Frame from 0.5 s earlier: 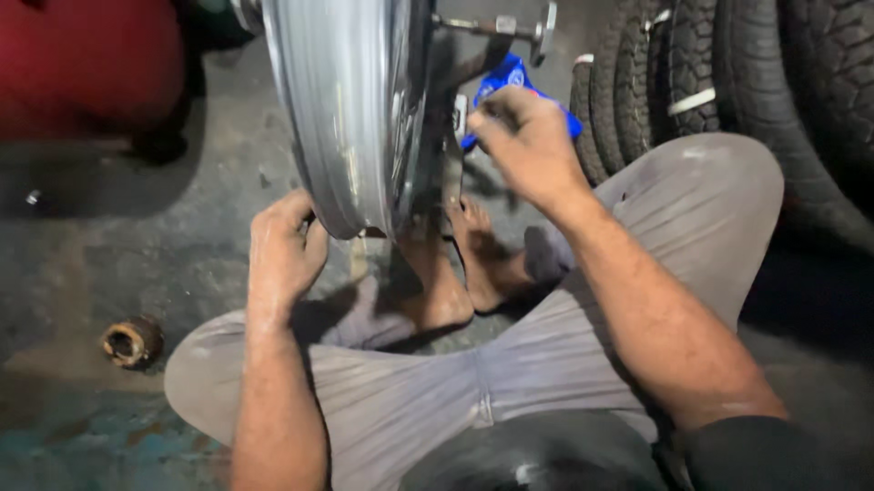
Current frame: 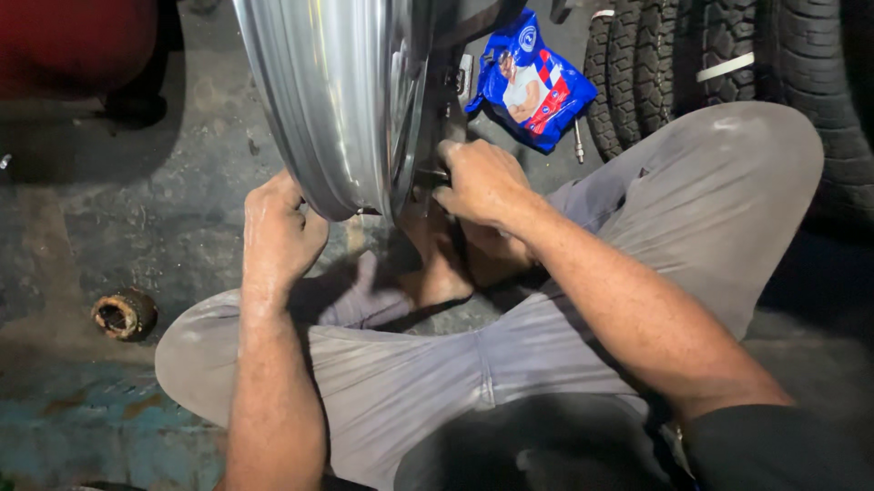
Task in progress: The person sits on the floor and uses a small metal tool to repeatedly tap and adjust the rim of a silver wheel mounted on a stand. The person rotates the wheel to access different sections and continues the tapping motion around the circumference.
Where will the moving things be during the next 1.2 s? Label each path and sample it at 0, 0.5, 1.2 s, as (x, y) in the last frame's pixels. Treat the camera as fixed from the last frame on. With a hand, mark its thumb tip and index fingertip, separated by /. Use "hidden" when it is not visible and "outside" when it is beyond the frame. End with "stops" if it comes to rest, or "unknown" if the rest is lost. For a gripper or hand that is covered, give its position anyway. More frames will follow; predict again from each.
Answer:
left hand: (321, 196)/(329, 171) (339, 205)/(336, 191) (358, 220)/(361, 204)

